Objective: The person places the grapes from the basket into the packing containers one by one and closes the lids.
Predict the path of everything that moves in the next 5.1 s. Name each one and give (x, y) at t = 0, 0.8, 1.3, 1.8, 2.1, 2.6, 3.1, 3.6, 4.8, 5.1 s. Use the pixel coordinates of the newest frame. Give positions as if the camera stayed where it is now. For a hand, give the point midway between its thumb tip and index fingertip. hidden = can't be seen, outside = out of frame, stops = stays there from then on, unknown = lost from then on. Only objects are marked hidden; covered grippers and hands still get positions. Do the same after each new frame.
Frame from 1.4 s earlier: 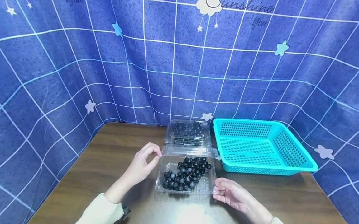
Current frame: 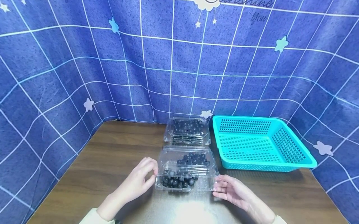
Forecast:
left hand: (152, 175) (152, 183) (152, 185) (152, 186) (152, 186) (153, 183) (151, 173) (155, 177) (156, 182) (156, 182)
right hand: (214, 179) (214, 178) (212, 180) (210, 183) (210, 185) stops

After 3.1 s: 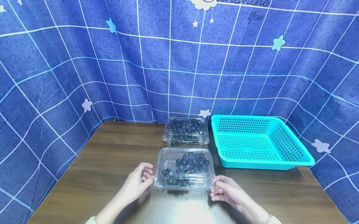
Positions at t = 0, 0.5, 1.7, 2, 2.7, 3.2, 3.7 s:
left hand: (150, 173) (154, 177) (155, 182) (155, 182) (155, 181) (153, 179) (150, 174)
right hand: (209, 184) (209, 184) (208, 185) (209, 185) (209, 185) (210, 186) (218, 178)

